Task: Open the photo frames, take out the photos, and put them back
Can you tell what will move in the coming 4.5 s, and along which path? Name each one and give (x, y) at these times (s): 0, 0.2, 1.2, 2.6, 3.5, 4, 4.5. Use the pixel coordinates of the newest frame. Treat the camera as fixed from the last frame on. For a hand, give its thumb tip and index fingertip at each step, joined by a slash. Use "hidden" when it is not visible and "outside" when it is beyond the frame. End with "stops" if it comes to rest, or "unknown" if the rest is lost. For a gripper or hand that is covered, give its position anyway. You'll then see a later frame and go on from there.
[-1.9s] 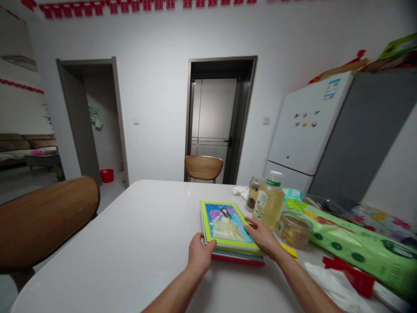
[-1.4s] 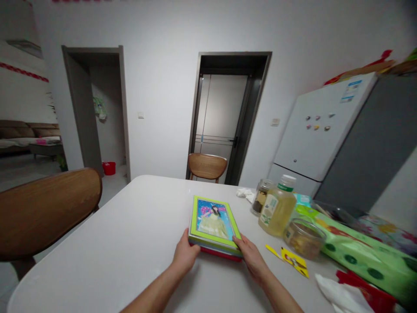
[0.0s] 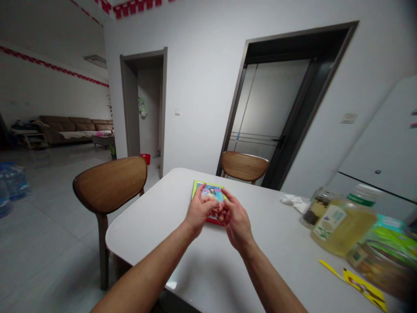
green photo frame: (208, 196) (208, 196) (216, 221) (211, 264) (210, 258) stops
photo of girl in yellow dress: (210, 195) (210, 195) (217, 218) hidden hidden hidden hidden
left hand: (218, 198)/(210, 185) (199, 177)/(209, 197) (206, 219)/(205, 214) (190, 259)/(187, 235) (185, 261)/(187, 237) stops
right hand: (225, 199)/(224, 189) (234, 188)/(229, 208) (218, 231)/(220, 219) (232, 261)/(227, 250) (230, 254)/(224, 252) (191, 252)/(191, 256) (193, 247)/(191, 250)

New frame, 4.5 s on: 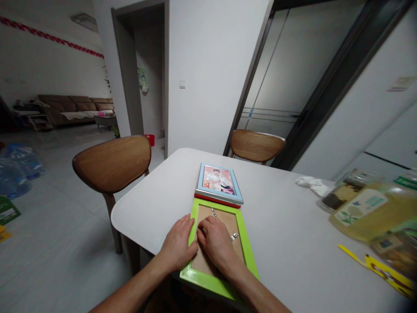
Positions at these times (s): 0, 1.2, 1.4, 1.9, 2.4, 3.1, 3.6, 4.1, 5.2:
green photo frame: (218, 242) (218, 242) (218, 242) (218, 242) (218, 242) (218, 242) (225, 245) hidden (240, 254)
brown backing board with stand (green frame's): (220, 239) (220, 239) (220, 239) (219, 239) (215, 234) (183, 228) (167, 221) stops
photo of girl in yellow dress: hidden hidden hidden hidden hidden (222, 240) (222, 240) (237, 247) (195, 237)
left hand: (193, 242)/(195, 220) (195, 237)/(196, 216) (196, 237)/(196, 216) (197, 237)/(196, 216) (196, 217)/(195, 217) (172, 213)/(171, 218) (155, 212)/(154, 208) (244, 296)/(233, 247) (172, 255)/(174, 237)
right hand: (201, 229)/(199, 231) (221, 243)/(212, 234) (224, 270)/(217, 264) (222, 249)/(216, 235) (225, 240)/(221, 224) (232, 252)/(229, 251) (246, 246)/(247, 229) unknown

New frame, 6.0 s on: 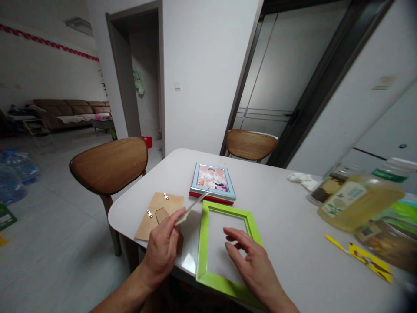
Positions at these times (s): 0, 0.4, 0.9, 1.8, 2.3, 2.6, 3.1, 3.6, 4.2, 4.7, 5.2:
brown backing board with stand (green frame's): (160, 217) (160, 217) (160, 217) (160, 217) (160, 217) (160, 217) (161, 219) (220, 236) (228, 241) stops
photo of girl in yellow dress: (192, 209) (209, 220) (242, 253) (230, 241) (228, 242) (229, 242) (229, 242) hidden hidden hidden hidden
left hand: (177, 228)/(184, 212) (191, 220)/(189, 206) (218, 277)/(221, 247) (224, 298)/(229, 262) (221, 298)/(229, 273) (206, 288)/(216, 259) (147, 248)/(151, 230) (210, 268)/(208, 243) (216, 270)/(219, 259) (217, 288)/(215, 269) (216, 287)/(214, 268)
right hand: (227, 243)/(222, 230) (226, 226)/(221, 218) (257, 238)/(250, 223) (240, 230)/(247, 230) (239, 232)/(242, 231) (224, 232)/(222, 225) (166, 242)/(167, 223) (242, 263)/(235, 245) (247, 275)/(239, 256) (232, 275)/(221, 261) (246, 252)/(240, 242)

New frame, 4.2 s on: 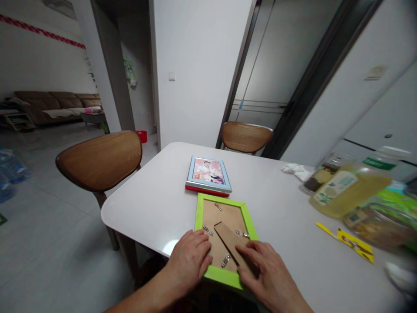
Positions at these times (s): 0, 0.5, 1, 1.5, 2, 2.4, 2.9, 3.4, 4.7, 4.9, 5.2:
green photo frame: (225, 235) (225, 235) (225, 235) (225, 235) (225, 235) (225, 235) (225, 235) (225, 235) (230, 235) (244, 243) (264, 231)
brown backing board with stand (green frame's): (223, 233) (221, 231) (221, 231) (221, 231) (221, 231) (221, 231) (221, 231) (221, 231) (227, 233) (238, 238) hidden
left hand: (212, 262)/(215, 251) (213, 279)/(211, 261) (212, 279)/(210, 261) (212, 276)/(211, 260) (212, 276)/(214, 257) (213, 277)/(214, 255) (212, 284)/(214, 259) (213, 285)/(215, 257) (211, 280)/(215, 260) (224, 280)/(220, 268) (254, 274)/(240, 257)
right hand: (242, 265)/(235, 248) (227, 267)/(216, 253) (242, 243)/(235, 233) (242, 231)/(237, 229) (241, 226)/(238, 229) (244, 230)/(238, 229) (232, 230)/(224, 222) (204, 231)/(202, 234) (259, 215)/(253, 212) (273, 223)/(256, 220) (250, 231)/(243, 225)

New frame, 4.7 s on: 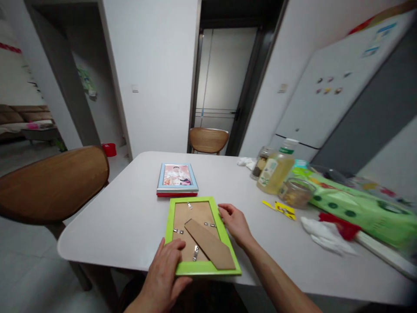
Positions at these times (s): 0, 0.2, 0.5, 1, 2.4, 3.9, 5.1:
green photo frame: (197, 231) (205, 234) (212, 218) (242, 199) (222, 191) stops
light blue photo frame: (177, 177) (177, 177) (177, 177) (177, 177) (182, 179) (185, 233) (180, 233)
photo of girl in yellow dress: hidden hidden (219, 210) (242, 198) (221, 190) stops
left hand: (186, 278)/(188, 258) (195, 273)/(190, 263) (212, 257)/(204, 247) (242, 215)/(231, 194) (177, 195)/(176, 190) (161, 230)/(158, 213) (160, 239)/(159, 218)
right hand: (220, 207)/(217, 206) (230, 211)/(219, 212) (212, 223)/(207, 219) (258, 208)/(253, 200) (195, 189)/(196, 183) (161, 275)/(153, 253) (162, 231)/(161, 234)

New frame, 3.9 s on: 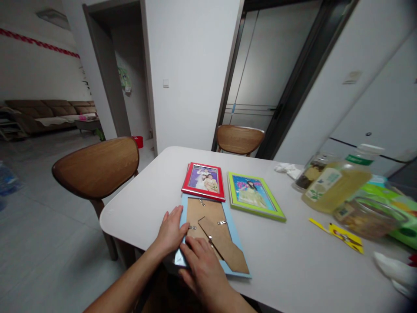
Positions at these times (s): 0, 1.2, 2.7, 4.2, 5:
left hand: (186, 224)/(184, 207) (185, 233)/(184, 211) (184, 234)/(182, 211) (189, 236)/(185, 214) (192, 227)/(188, 215)
right hand: (186, 269)/(179, 245) (188, 226)/(186, 228) (218, 235)/(219, 223) (216, 192)/(216, 193) (219, 232)/(213, 217)

